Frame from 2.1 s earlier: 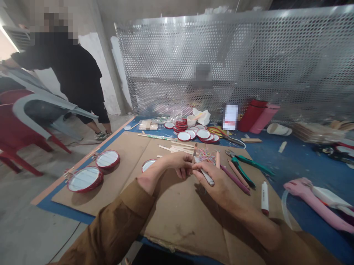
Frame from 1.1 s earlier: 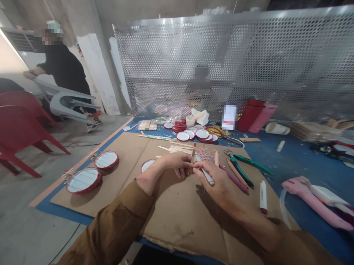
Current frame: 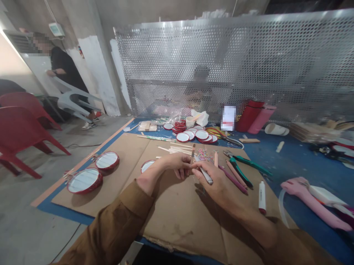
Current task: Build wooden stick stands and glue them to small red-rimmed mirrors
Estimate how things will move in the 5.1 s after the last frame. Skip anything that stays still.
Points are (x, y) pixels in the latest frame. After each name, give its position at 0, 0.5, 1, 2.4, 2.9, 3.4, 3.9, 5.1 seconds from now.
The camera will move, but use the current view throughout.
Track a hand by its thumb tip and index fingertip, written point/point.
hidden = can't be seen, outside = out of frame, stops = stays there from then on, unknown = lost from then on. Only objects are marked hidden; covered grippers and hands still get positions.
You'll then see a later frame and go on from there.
silver craft knife: (205, 174) (204, 173) (204, 173) (203, 174) (191, 193) (213, 166) (203, 184) (220, 159)
short wooden stick stand piece: (192, 157) (192, 157) (193, 157) (193, 157) (190, 157) (190, 160) (186, 168) (187, 167)
left hand: (198, 168)/(193, 171) (197, 168)/(191, 171) (196, 168)/(191, 171) (198, 170)/(192, 173) (192, 169)/(189, 170) (195, 169)/(190, 169) (189, 174)/(186, 176) (190, 174)/(186, 175)
right hand: (195, 170)/(190, 170) (195, 170)/(189, 171) (195, 171)/(189, 172) (193, 172)/(190, 174) (186, 197)/(180, 195) (207, 169)/(204, 167) (206, 189)/(199, 190) (220, 158)/(217, 158)

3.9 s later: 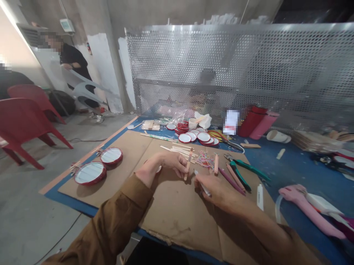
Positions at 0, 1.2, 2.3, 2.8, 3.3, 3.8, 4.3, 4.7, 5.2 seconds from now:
silver craft knife: (202, 185) (221, 162) (229, 153) (215, 162) (228, 158) (212, 174) stops
short wooden stick stand piece: (188, 168) (189, 167) (188, 168) (189, 166) (193, 162) stops
right hand: (205, 190)/(198, 190) (221, 160)/(217, 160) (220, 152)/(219, 151) (212, 160)/(209, 161) (220, 152)/(214, 148) (203, 169)/(198, 169) stops

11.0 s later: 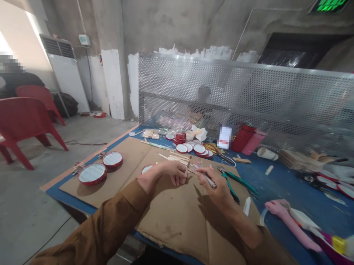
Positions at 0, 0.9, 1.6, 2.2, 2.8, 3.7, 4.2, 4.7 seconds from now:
silver craft knife: (208, 179) (205, 180) (206, 181) (204, 181) stops
right hand: (199, 174)/(196, 173) (196, 177)/(193, 176) (195, 177)/(192, 175) (194, 178)/(191, 177) stops

